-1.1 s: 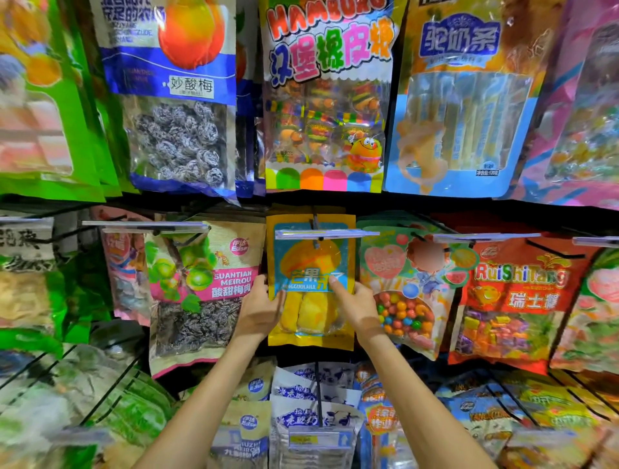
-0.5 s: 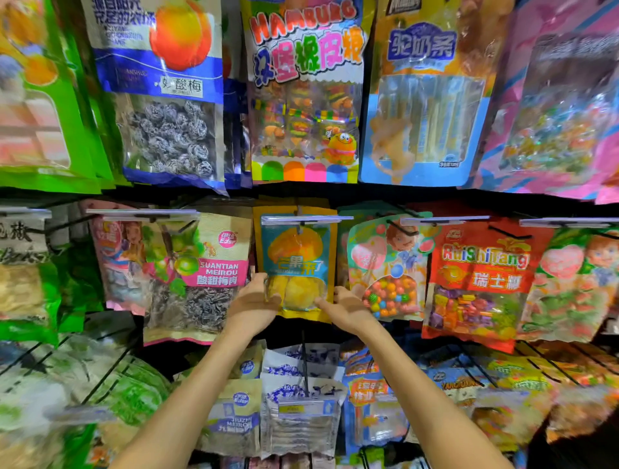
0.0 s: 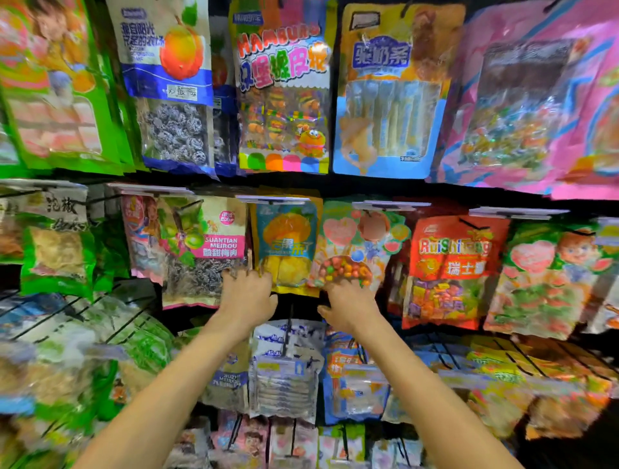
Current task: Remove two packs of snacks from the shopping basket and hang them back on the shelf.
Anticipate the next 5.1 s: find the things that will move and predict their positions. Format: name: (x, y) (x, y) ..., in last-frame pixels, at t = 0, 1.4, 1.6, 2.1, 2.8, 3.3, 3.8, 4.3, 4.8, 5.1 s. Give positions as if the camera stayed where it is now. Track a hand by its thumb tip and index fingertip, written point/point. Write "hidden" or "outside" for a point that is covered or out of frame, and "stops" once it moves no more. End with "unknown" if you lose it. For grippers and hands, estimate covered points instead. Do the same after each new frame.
left hand: (273, 295)/(261, 281) (334, 266)/(318, 248) (344, 254)/(327, 252) (341, 251)/(330, 265) (332, 248)/(324, 260) (333, 247)/(325, 258) (335, 264)/(324, 254) (359, 296)/(343, 279) (428, 319)/(407, 297) (435, 312)/(415, 295)
right hand: (319, 306)/(329, 289) (389, 273)/(405, 254) (386, 269)/(410, 248) (382, 260)/(395, 254) (372, 250)/(388, 252) (373, 250)/(388, 258) (370, 269)/(379, 262) (418, 303)/(424, 286) (497, 326)/(495, 301) (506, 322)/(507, 303)

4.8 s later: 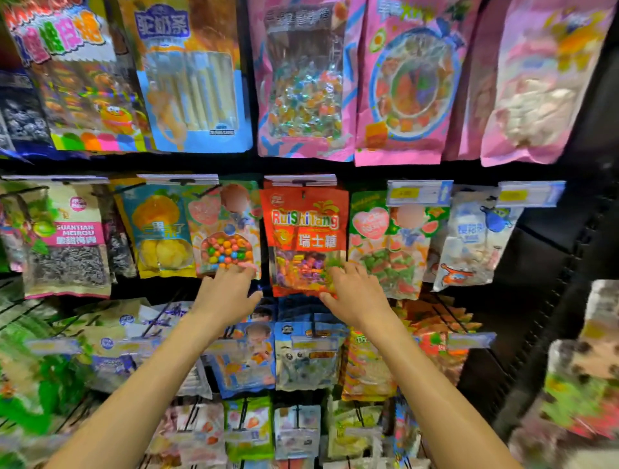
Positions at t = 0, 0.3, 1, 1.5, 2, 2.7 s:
left hand: (263, 289)/(253, 270) (273, 282)/(263, 267) (284, 234)/(263, 229) (279, 221)/(267, 224) (278, 219)/(272, 230) (278, 243)/(265, 239)
right hand: (321, 290)/(332, 267) (335, 286)/(346, 269) (317, 231)/(352, 233) (323, 223)/(344, 235) (324, 218)/(336, 239) (323, 241)/(343, 246)

